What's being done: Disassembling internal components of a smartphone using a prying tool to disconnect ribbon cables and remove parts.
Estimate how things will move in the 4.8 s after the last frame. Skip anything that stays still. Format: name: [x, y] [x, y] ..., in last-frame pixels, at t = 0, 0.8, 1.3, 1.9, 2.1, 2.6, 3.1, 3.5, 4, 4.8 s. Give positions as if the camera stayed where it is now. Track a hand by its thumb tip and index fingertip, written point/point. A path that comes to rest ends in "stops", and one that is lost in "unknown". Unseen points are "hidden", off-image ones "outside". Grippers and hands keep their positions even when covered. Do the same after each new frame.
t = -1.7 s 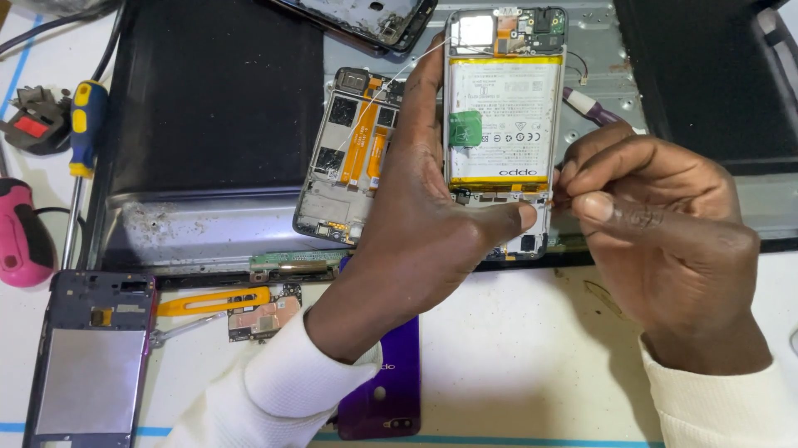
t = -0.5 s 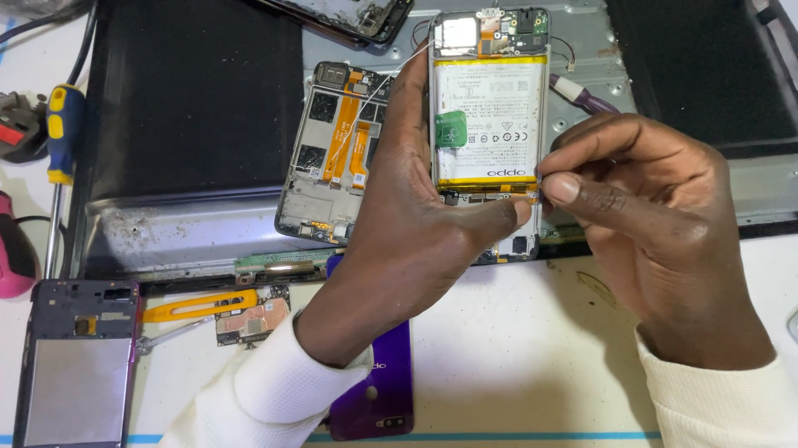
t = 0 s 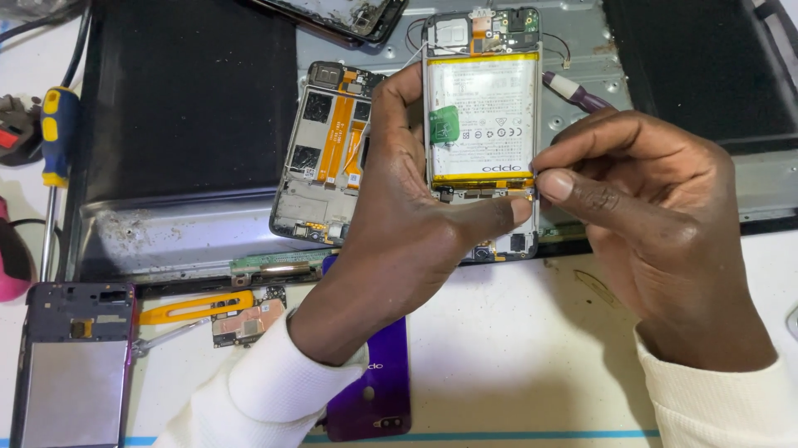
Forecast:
opened Oppo phone with yellow-edged battery: [481, 133] [493, 139] [494, 133] [502, 134] [502, 134] [501, 134] [503, 136] [509, 145] [517, 147] [527, 152]
left hand: [530, 204]/[457, 78] [535, 219]/[476, 73] [535, 217]/[468, 59] [547, 212]/[476, 63] [554, 206]/[478, 65] [555, 205]/[479, 67] [559, 206]/[481, 63] [549, 219]/[500, 76] [548, 224]/[507, 86] [563, 228]/[525, 86]
right hand: [548, 185]/[550, 159] [564, 195]/[561, 171] [556, 194]/[568, 169] [564, 187]/[580, 166] [570, 187]/[577, 166] [569, 187]/[576, 166] [569, 186]/[579, 164] [584, 194]/[580, 173] [570, 204]/[584, 180] [593, 214]/[594, 191]

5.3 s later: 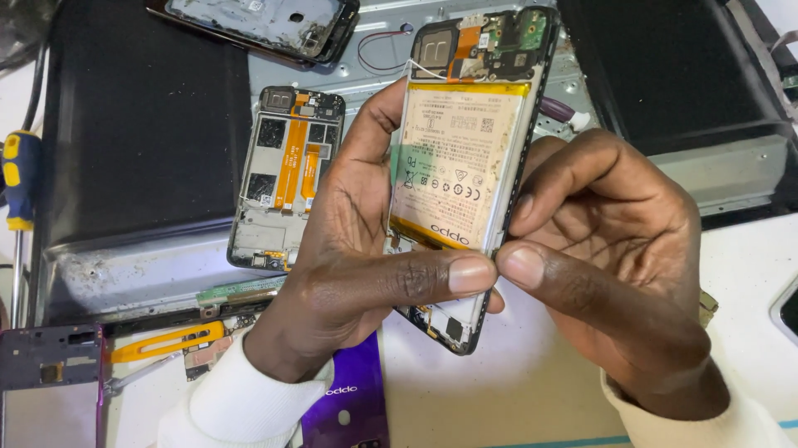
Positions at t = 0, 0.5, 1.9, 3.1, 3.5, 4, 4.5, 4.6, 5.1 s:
opened Oppo phone with yellow-edged battery: [461, 182] [461, 178] [382, 176] [395, 162] [414, 135] [388, 129] [392, 137] [392, 136] [411, 131]
left hand: [483, 274]/[458, 96] [483, 275]/[439, 60] [451, 254]/[396, 115] [440, 243]/[425, 114] [456, 233]/[394, 96] [442, 193]/[351, 89] [368, 124]/[367, 73] [348, 117]/[370, 94] [327, 110]/[357, 98]
right hand: [519, 262]/[533, 223] [517, 260]/[540, 230] [506, 249]/[511, 235] [511, 241]/[511, 225] [533, 187]/[531, 163] [490, 196]/[504, 136] [500, 182]/[512, 171] [497, 185]/[499, 164] [551, 174]/[568, 145]

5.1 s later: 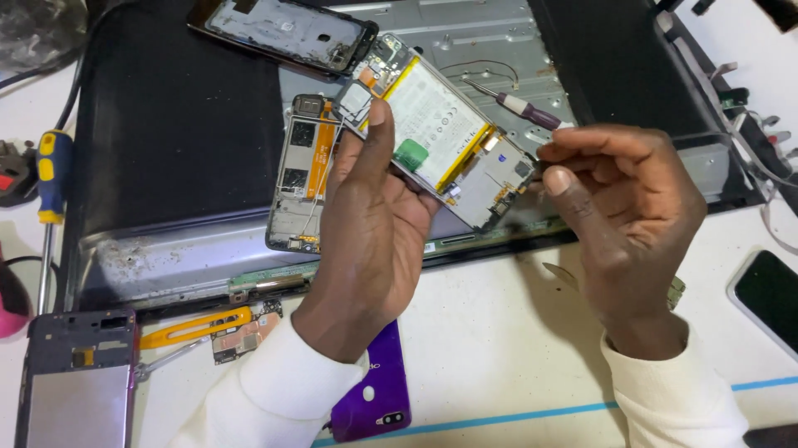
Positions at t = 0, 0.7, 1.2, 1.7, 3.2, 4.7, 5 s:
opened Oppo phone with yellow-edged battery: [439, 132] [476, 179] [463, 134] [482, 146] [485, 168] [464, 182] [465, 181]
copper-shielded motherboard with cameras: [675, 292] [659, 281] [670, 57] [577, 66] [592, 38] [511, 93] [572, 57]
left hand: [377, 111]/[389, 106] [456, 147]/[394, 128] [439, 149]/[438, 116] [477, 165]/[459, 122] [480, 164]/[476, 130] [477, 148]/[481, 146] [473, 143]/[482, 150]
right hand: [555, 167]/[566, 144] [659, 297]/[673, 279] [682, 52]/[703, 4] [601, 74]/[607, 29] [649, 73]/[632, 43] [543, 117]/[565, 95] [582, 95]/[575, 58]

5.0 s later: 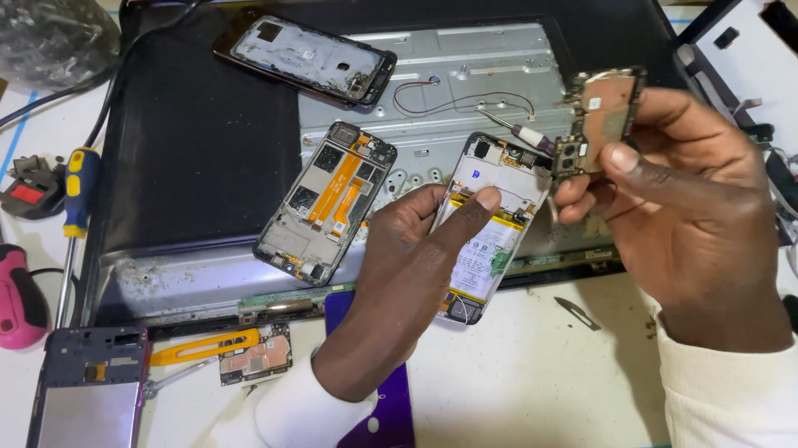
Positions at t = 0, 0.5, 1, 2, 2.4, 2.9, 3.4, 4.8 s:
copper-shielded motherboard with cameras: [602, 119] [644, 100] [623, 122] [515, 168] [513, 175] [514, 176] [518, 173] [506, 177]
left hand: [496, 194]/[503, 196] [489, 199]/[496, 202] [471, 176]/[501, 193] [458, 180]/[484, 203] [455, 173]/[499, 187] [478, 180]/[504, 200] [501, 221]/[507, 192] [477, 181]/[496, 171]
right hand: [611, 154]/[603, 113] [655, 128]/[679, 114] [624, 143]/[636, 71] [539, 172]/[560, 149] [542, 167]/[554, 157] [535, 167]/[553, 142] [542, 158]/[567, 152] [540, 177]/[555, 144]

